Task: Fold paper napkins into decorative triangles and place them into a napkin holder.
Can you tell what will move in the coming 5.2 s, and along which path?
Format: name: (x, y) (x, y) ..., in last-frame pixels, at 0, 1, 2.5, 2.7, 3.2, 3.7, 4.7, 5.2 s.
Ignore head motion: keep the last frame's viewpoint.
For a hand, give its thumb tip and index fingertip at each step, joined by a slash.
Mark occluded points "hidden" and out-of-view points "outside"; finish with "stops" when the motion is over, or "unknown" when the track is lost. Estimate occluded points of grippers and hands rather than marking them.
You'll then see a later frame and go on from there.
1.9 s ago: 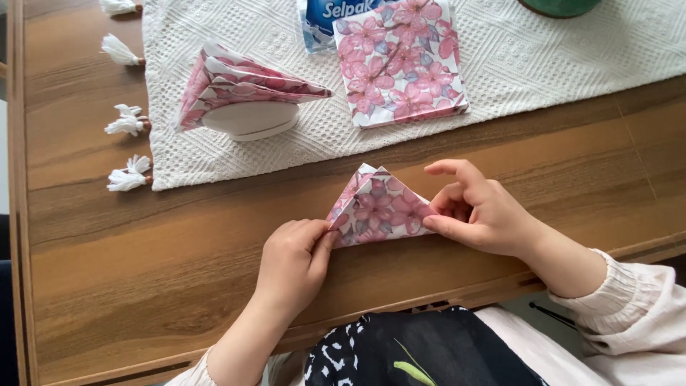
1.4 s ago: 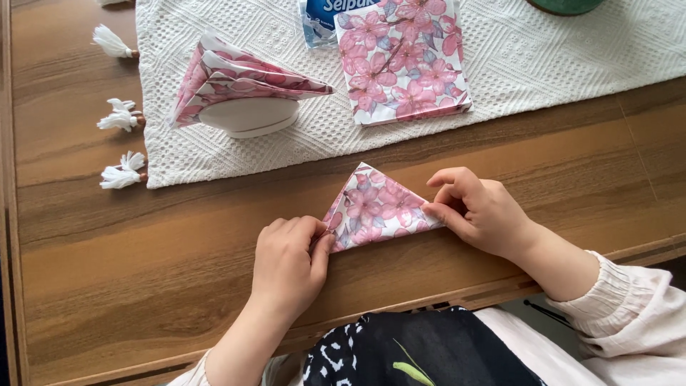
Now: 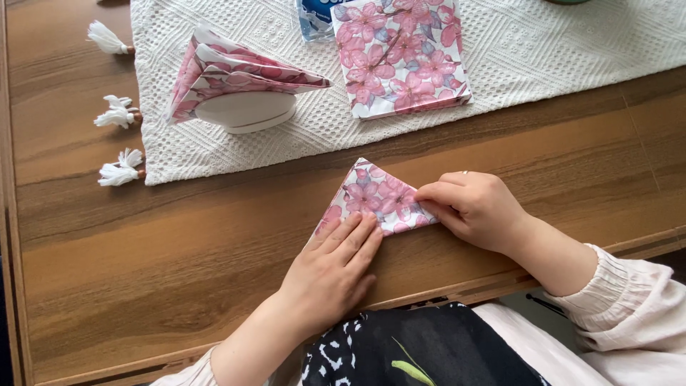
pink floral paper napkin: (372, 206) (377, 200) (399, 215) (392, 204) (319, 146) (211, 76) (230, 81) (232, 87)
left hand: (373, 278)/(378, 228) (375, 307)/(367, 225) (374, 215)/(364, 175) (383, 221)/(378, 172) (197, 129)/(168, 64) (184, 108)/(183, 94) (183, 115)/(165, 113) (191, 126)/(174, 124)
right hand: (425, 206)/(419, 197) (400, 309)/(400, 213) (420, 258)/(428, 180) (417, 215)/(404, 207) (372, 153)/(364, 146) (273, 78)/(264, 67) (319, 85)/(314, 79) (316, 89)/(317, 85)

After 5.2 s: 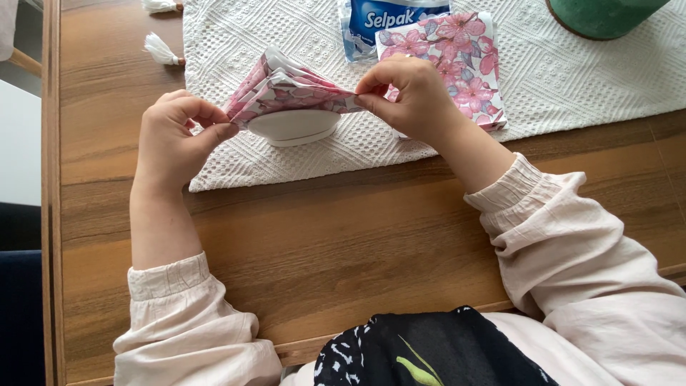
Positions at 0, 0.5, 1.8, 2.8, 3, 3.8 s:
pink floral paper napkin: (448, 64) (448, 64) (448, 64) (428, 73) (428, 72) (424, 88)
left hand: (240, 128)/(226, 125) (249, 127)/(235, 88) (311, 178)/(314, 157) (346, 202)/(351, 189) (346, 202)/(350, 190) (357, 196)/(365, 179)
right hand: (357, 99)/(359, 95) (346, 106)/(344, 95) (424, 125)/(426, 121) (402, 126)/(404, 131) (410, 123)/(413, 133) (418, 145)/(425, 144)

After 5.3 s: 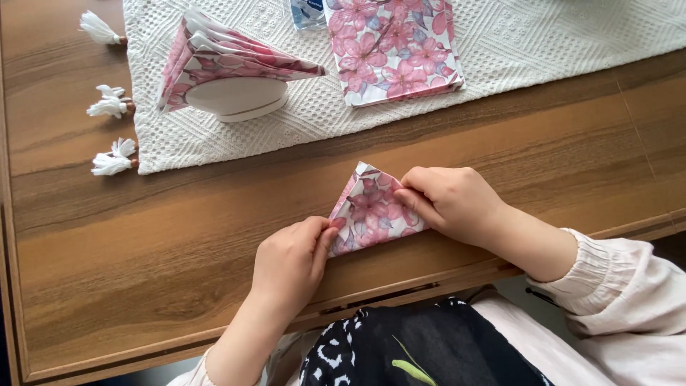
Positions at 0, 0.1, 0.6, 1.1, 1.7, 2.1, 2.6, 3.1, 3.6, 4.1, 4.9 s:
pink floral paper napkin: (374, 217) (374, 216) (372, 215) (372, 208) (375, 206) (379, 209) (376, 210) (323, 190) (303, 187) (282, 196) (279, 197)
pink floral paper napkin: (392, 45) (392, 45) (392, 45) (392, 45) (392, 45) (392, 45) (392, 45) (392, 45) (392, 45) (364, 38) (360, 40)
left hand: (334, 232)/(330, 229) (335, 231)/(329, 225) (334, 233)/(327, 237) (401, 290)/(382, 221) (393, 305)/(372, 223) (369, 317)/(343, 235) (314, 244)/(292, 218) (281, 223)/(268, 220) (296, 210)/(297, 178) (332, 251)/(313, 180) (333, 254)/(312, 181)
right hand: (402, 191)/(406, 193) (400, 190)/(408, 192) (396, 195)/(390, 179) (395, 199)/(386, 177) (405, 294)/(405, 200) (431, 285)/(440, 193) (426, 281)/(439, 192) (416, 193)/(412, 155) (371, 92)/(369, 85) (378, 85)/(394, 95) (372, 90)/(384, 100)

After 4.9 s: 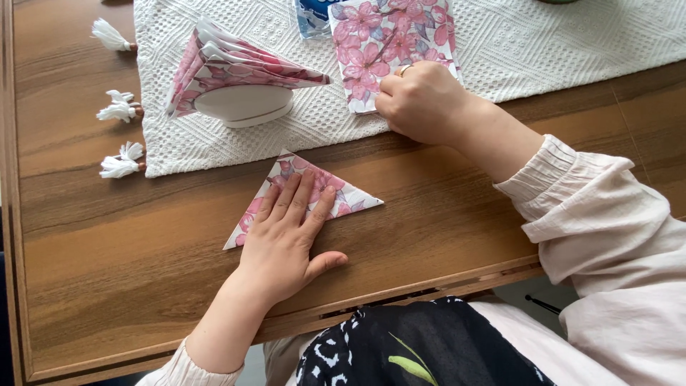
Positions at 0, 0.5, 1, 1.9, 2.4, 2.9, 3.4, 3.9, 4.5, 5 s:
pink floral paper napkin: (298, 199) (289, 202) (271, 204) (266, 208) stops
pink floral paper napkin: (392, 49) (394, 88) (422, 194) (437, 186) (437, 179) (431, 177) (431, 176) (432, 175) (441, 172) (439, 172)
left hand: (349, 257)/(330, 184) (339, 258)/(319, 187) (321, 259)/(306, 193) (391, 225)/(398, 220) (376, 193)/(372, 190) (376, 186)/(370, 177) (374, 182)/(365, 179) (373, 177)/(361, 179) (401, 185)/(406, 165) (437, 274)/(423, 182)
right hand: (389, 98)/(401, 107) (416, 124)/(429, 138) (454, 254)/(450, 244) (461, 238)/(443, 223) (451, 171)/(447, 178) (440, 166)/(444, 158) (442, 168)/(441, 163) (445, 164)/(439, 159) (448, 164)/(439, 155) (450, 169)/(438, 157)

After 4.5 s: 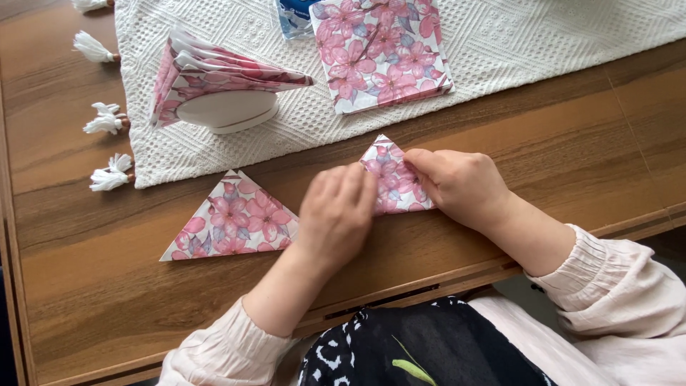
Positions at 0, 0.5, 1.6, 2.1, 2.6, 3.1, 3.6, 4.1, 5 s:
pink floral paper napkin: (389, 183) (387, 184) (396, 186) (390, 179) (389, 184) (221, 249) (226, 233) (224, 229) (221, 227)
left hand: (370, 189)/(374, 169) (411, 278)/(392, 186) (411, 274)/(388, 183) (385, 205)/(384, 185) (398, 193)/(400, 172) (237, 261)/(241, 243) (200, 254)/(200, 232) (177, 259)/(178, 226) (276, 239)/(235, 191)
right hand: (416, 166)/(407, 157) (419, 171)/(406, 159) (440, 267)/(452, 182) (436, 232)/(450, 168) (435, 196)/(431, 188) (310, 280)/(288, 279) (286, 255)/(270, 243) (297, 261)/(276, 241) (318, 201)/(300, 189)

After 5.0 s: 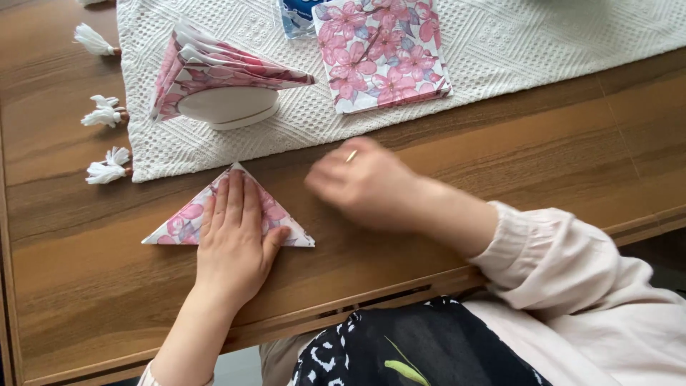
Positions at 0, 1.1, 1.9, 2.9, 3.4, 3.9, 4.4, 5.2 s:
pink floral paper napkin: (381, 51) (367, 52) (382, 114) (399, 187) (399, 192) (401, 192) (402, 191) (399, 186)
left hand: (285, 229)/(246, 179) (324, 114)/(328, 100) (367, 159)/(367, 155) (395, 223)/(385, 218) (369, 194)/(365, 196) (371, 191)/(357, 198) (375, 207)/(357, 197) (431, 303)/(411, 207)
right hand: (329, 190)/(312, 178) (387, 96)/(393, 97) (428, 145)/(432, 145) (437, 212)/(435, 206) (422, 169)/(436, 177) (425, 168)/(446, 174) (423, 165)/(444, 171) (423, 159)/(442, 164)

